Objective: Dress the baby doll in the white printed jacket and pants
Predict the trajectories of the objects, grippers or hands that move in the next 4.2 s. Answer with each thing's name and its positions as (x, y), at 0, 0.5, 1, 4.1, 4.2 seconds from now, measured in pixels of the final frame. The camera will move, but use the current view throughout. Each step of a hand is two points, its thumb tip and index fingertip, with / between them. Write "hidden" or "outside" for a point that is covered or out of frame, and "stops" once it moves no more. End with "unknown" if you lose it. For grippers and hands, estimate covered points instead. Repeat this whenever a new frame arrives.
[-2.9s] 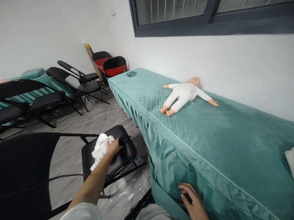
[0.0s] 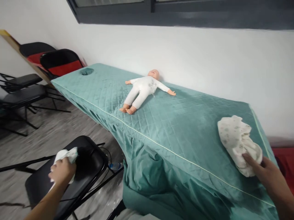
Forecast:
white printed baby jacket: hidden hidden (236, 135) (162, 138) (162, 138)
white printed baby pants: hidden hidden (253, 144) hidden (248, 151)
white diaper with green print: (65, 159) (70, 162) (73, 151) stops
left hand: (72, 161)/(69, 159) (74, 166)/(73, 164) (109, 146)/(107, 137) (139, 135)/(146, 129) (146, 136)/(149, 130)

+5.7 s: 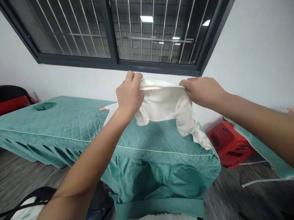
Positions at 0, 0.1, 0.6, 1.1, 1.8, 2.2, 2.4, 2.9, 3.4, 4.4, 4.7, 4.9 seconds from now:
white printed baby jacket: (163, 104) (163, 102) (169, 123) (163, 133) (161, 131) (159, 130) (160, 127) (160, 122) stops
left hand: (137, 87)/(143, 80) (136, 85)/(142, 76) (138, 106)/(138, 105) (143, 121)/(141, 121) (157, 129)/(158, 127) (153, 122)/(149, 119) (154, 120)/(150, 117) (153, 114)/(151, 113) (155, 112)/(152, 111) (155, 114)/(152, 113) (156, 117)/(152, 115) (156, 120)/(153, 117)

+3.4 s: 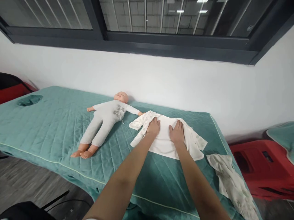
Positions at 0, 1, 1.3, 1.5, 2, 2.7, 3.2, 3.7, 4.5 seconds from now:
white printed baby jacket: (165, 134) (165, 133) (165, 133) (165, 134) (166, 137) (161, 138) (169, 137) stops
left hand: (159, 121)/(155, 118) (159, 123)/(155, 120) (160, 130)/(155, 124) (159, 136)/(155, 128) (160, 155)/(158, 153) (143, 147)/(145, 147) (135, 127)/(131, 124) (126, 122)/(129, 119) (127, 124)/(132, 118)
right hand: (171, 125)/(179, 121) (170, 125)/(176, 121) (168, 131)/(173, 125) (167, 138)/(172, 131) (170, 156)/(171, 156) (167, 147)/(169, 150) (154, 122)/(157, 118) unknown

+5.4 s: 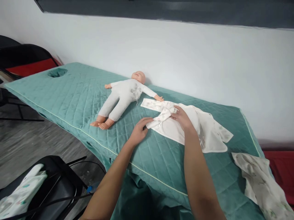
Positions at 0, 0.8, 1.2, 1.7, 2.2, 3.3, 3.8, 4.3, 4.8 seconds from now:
baby doll with white cloth body: (126, 91) (126, 91) (126, 91) (126, 91) (126, 91) (126, 91) (146, 86) (187, 115) (184, 119)
white printed baby jacket: (189, 125) (189, 127) (189, 126) (192, 128) (189, 127) (164, 115) (164, 115) (164, 115) (162, 122)
left hand: (145, 129)/(155, 122) (169, 137)/(170, 136) (172, 132)/(170, 134) (153, 126)/(153, 121) (169, 131)/(169, 133) (114, 92)/(118, 96) (133, 90)/(139, 94) (181, 119)/(178, 117) (165, 111)/(165, 108)
right hand: (171, 114)/(173, 107) (181, 112)/(184, 107) (178, 113)/(181, 109) (171, 113)/(171, 112) (221, 125)/(224, 123) (141, 81)/(149, 81) (153, 70)/(168, 69) unknown

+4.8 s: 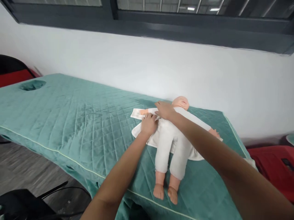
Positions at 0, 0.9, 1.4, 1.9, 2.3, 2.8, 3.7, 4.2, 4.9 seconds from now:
baby doll with white cloth body: (175, 127) (188, 135) (188, 136) (183, 131) (186, 131) (177, 126) (172, 126) (173, 125) (168, 121)
white printed baby jacket: (154, 133) (159, 133) (161, 134) (160, 129) (164, 129) (161, 130) (173, 121) (179, 121) (184, 116)
left hand: (157, 120)/(156, 118) (144, 114)/(147, 113) (155, 119)/(156, 116) (151, 115)/(150, 113) (155, 115)/(154, 114) (168, 108)/(168, 110) (160, 135)/(159, 129) (176, 138)/(175, 138) (200, 127)/(201, 126)
right hand: (156, 111)/(157, 107) (160, 119)/(163, 116) (159, 120)/(162, 117) (186, 112)/(187, 107) (201, 123)/(203, 123) (189, 122)/(190, 117) (183, 125)/(184, 117) (183, 124)/(184, 117) (202, 136)/(197, 136)

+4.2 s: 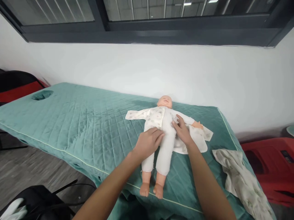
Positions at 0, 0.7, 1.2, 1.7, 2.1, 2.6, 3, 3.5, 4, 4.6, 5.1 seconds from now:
baby doll with white cloth body: (162, 123) (159, 120) (158, 118) (157, 118) (157, 119) (157, 118) (159, 130) stops
white printed baby jacket: (155, 119) (156, 117) (183, 138) (191, 131) (193, 131) (181, 130) (166, 124) (164, 124) (168, 119) (159, 124) (160, 125)
left hand: (163, 134)/(163, 135) (192, 124)/(193, 122) (186, 119)/(189, 117) (184, 120)/(184, 117) (184, 120)/(184, 119) (177, 115)/(180, 113) (176, 111)/(180, 112) (175, 122)/(178, 116) (167, 106)/(169, 106) (143, 125)/(145, 123) (143, 145)/(143, 140)
right hand: (172, 121)/(176, 115) (189, 131)/(185, 132) (193, 127)/(197, 132) (218, 118)/(222, 124) (217, 114)/(218, 122) (179, 121)/(181, 119) (170, 127)/(171, 120) (163, 132)/(162, 128) (162, 132)/(158, 131) (166, 128)/(166, 118) (175, 148)/(180, 140)

